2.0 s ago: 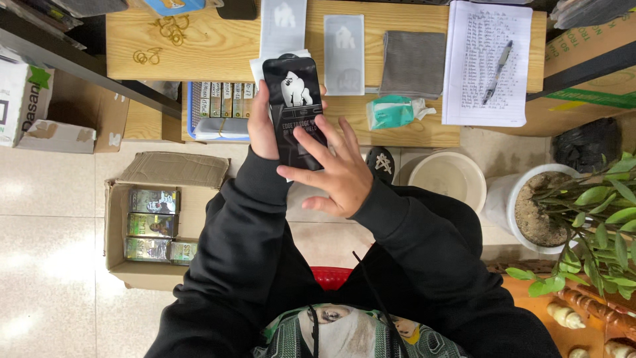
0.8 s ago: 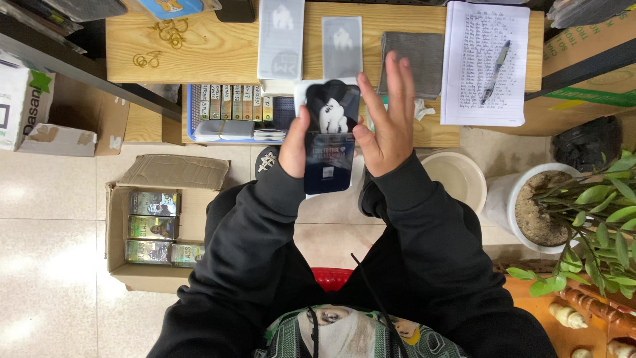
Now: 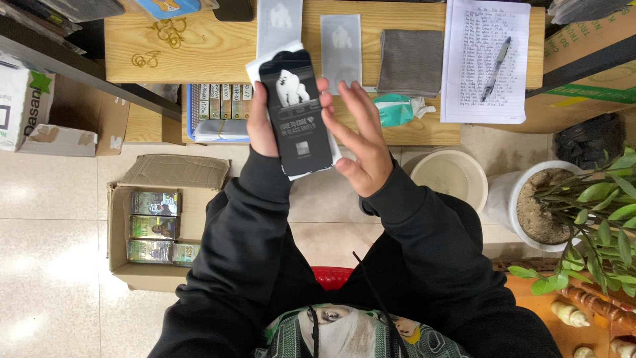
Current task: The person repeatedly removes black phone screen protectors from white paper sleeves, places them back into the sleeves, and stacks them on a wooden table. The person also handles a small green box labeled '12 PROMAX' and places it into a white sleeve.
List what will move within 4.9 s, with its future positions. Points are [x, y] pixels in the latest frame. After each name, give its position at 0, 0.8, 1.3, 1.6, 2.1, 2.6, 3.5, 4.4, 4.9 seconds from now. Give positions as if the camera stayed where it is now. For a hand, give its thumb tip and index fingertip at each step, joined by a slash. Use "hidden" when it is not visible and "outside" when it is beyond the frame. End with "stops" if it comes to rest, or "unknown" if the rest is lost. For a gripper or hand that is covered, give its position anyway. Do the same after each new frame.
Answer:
black screen protector with gorilla logo: [295, 113] [290, 104] [282, 103] [287, 103] [299, 108] [338, 146] [349, 137] [378, 133] [377, 131]
white paper sleeve: [254, 72] [295, 155] [295, 154] [298, 156] [288, 138] [325, 146] [334, 119] [326, 145] [328, 147]
left hand: [261, 92]/[314, 81] [247, 85]/[270, 63] [233, 85]/[261, 64] [240, 85]/[266, 64] [263, 84]/[270, 59] [335, 117]/[345, 90] [365, 151]/[334, 77] [340, 127]/[345, 122] [342, 123]/[348, 125]
right hand: [341, 171]/[322, 118] [324, 201]/[304, 156] [348, 181]/[335, 131] [342, 189]/[326, 143] [337, 204]/[306, 164] [364, 154]/[337, 118] [364, 120]/[349, 98] [428, 102]/[370, 79] [426, 96]/[370, 74]

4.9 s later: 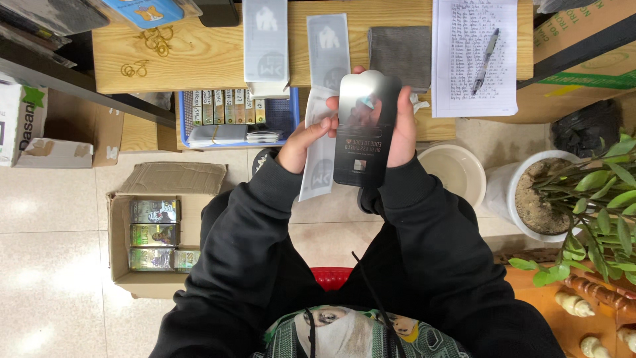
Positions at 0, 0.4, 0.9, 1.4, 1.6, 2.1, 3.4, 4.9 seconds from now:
black screen protector with gorilla logo: [365, 129] [365, 128] [367, 132] [368, 133] [368, 133] [366, 122] [377, 126] [394, 99]
white paper sleeve: [318, 147] [319, 147] [319, 147] [321, 148] [321, 148] [312, 123] [330, 116] [327, 126]
left hand: [330, 122]/[337, 124] [330, 119]/[338, 123] [333, 124]/[339, 126] [334, 125]/[341, 125] [340, 123]/[347, 124] [322, 115]/[322, 85] [328, 125]/[322, 134] [329, 129]/[334, 126]
right hand: [411, 92]/[355, 73] [411, 90]/[351, 78] [419, 102]/[357, 78] [417, 102]/[356, 81] [417, 100]/[357, 79] [402, 93]/[375, 66] [407, 107]/[402, 56] [461, 81]/[439, 63]

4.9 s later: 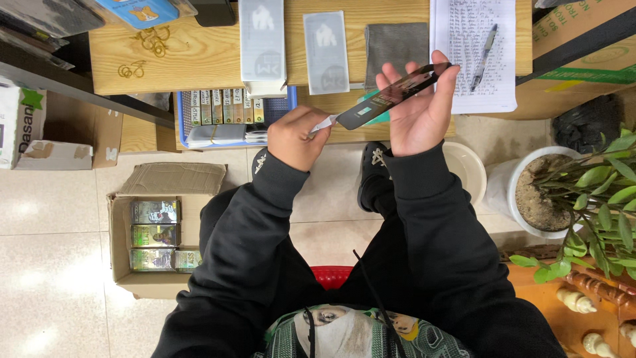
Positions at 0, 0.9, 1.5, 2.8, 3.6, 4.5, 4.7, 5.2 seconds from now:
black screen protector with gorilla logo: [392, 96] [365, 106] hidden hidden hidden hidden hidden hidden
white paper sleeve: [324, 124] [336, 128] [320, 138] [316, 97] [351, 137] [320, 139] [293, 115] [338, 106]
left hand: [326, 128]/[331, 124] [341, 133]/[341, 133] [315, 105]/[315, 105] [309, 96]/[312, 106] [350, 127]/[346, 145] [290, 92]/[301, 103] [244, 84]/[258, 91] [333, 113]/[330, 130]
right hand: [458, 78]/[436, 59] [387, 89]/[403, 65] [326, 137]/[335, 85] [314, 145]/[318, 146] [364, 91]/[359, 106] [341, 112]/[343, 126] [313, 155]/[320, 168] [339, 110]/[341, 127]

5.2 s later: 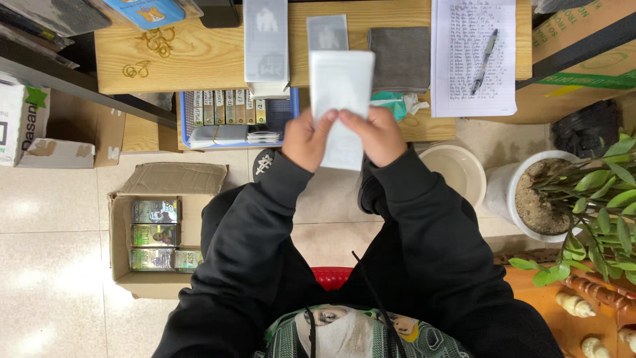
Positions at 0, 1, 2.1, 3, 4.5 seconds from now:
white paper sleeve: [340, 107] [303, 99] [266, 45] [266, 36] [267, 35]
white paper sleeve: [327, 34] [327, 34] [327, 34] [322, 53] [312, 95]
left hand: [335, 114]/[332, 131] [286, 86]/[293, 88] [268, 71]/[260, 52] [292, 78]/[257, 54] [270, 80]/[334, 80]
right hand: [341, 112]/[343, 128] [321, 140]/[328, 150] [323, 148]/[325, 136] [337, 87]/[338, 95] [313, 164]/[314, 160]

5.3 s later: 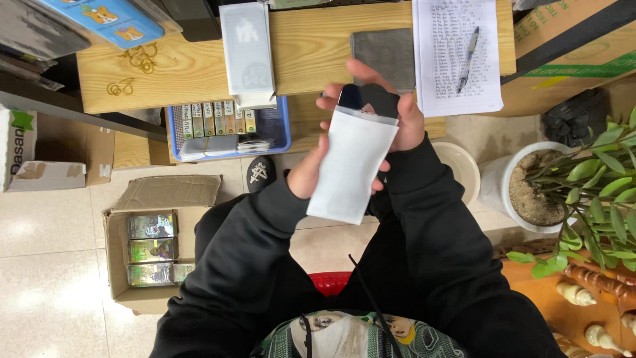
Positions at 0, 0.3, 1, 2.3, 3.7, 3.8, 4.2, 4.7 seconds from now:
black screen protector with gorilla logo: [369, 101] [385, 104] [392, 111] [318, 128] [326, 136] [325, 135] [279, 101] [315, 124]
white paper sleeve: [352, 166] [362, 177] [352, 189] [312, 190] [305, 197] [305, 196] [267, 171] [300, 187]
left hand: [319, 141]/[379, 131] [334, 155]/[394, 164] [341, 152]/[394, 167] [289, 117]/[325, 109] [303, 120]/[352, 131] [301, 119]/[347, 126] [241, 91]/[301, 84] [286, 105]/[325, 94]
right hand: [410, 101]/[352, 69] [439, 89]/[379, 65] [458, 57]/[407, 50] [341, 146]/[312, 101] [363, 125]/[344, 77] [356, 125]/[352, 69] [290, 212]/[263, 172] [317, 168]/[296, 121]

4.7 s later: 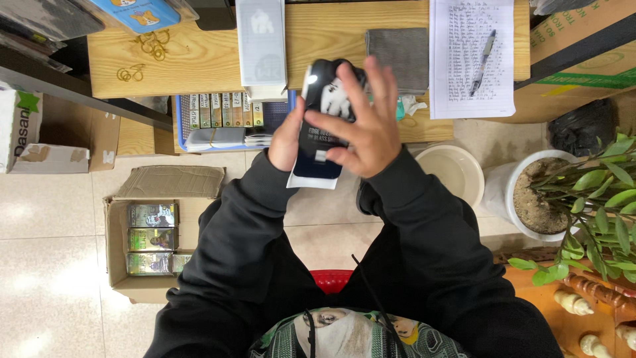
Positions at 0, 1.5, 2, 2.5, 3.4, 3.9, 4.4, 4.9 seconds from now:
black screen protector with gorilla logo: [328, 119] [335, 130] [346, 135] [341, 132] [330, 119] [305, 101] [273, 87] [253, 81]
white paper sleeve: [310, 183] [318, 189] [320, 193] [322, 191] [320, 186] [311, 170] [292, 157] [278, 147]
left hand: [301, 99]/[339, 90] [317, 112]/[354, 111] [326, 119]/[367, 123] [322, 119]/[355, 109] [296, 110]/[352, 115] [268, 96]/[328, 92] [235, 83]/[293, 66] [213, 78]/[267, 52]
right hand: [329, 164]/[310, 115] [343, 155]/[320, 105] [366, 134]/[353, 77] [361, 131]/[351, 75] [372, 125]/[370, 64] [348, 142]/[336, 86] [328, 165]/[310, 112] [326, 175]/[302, 132]

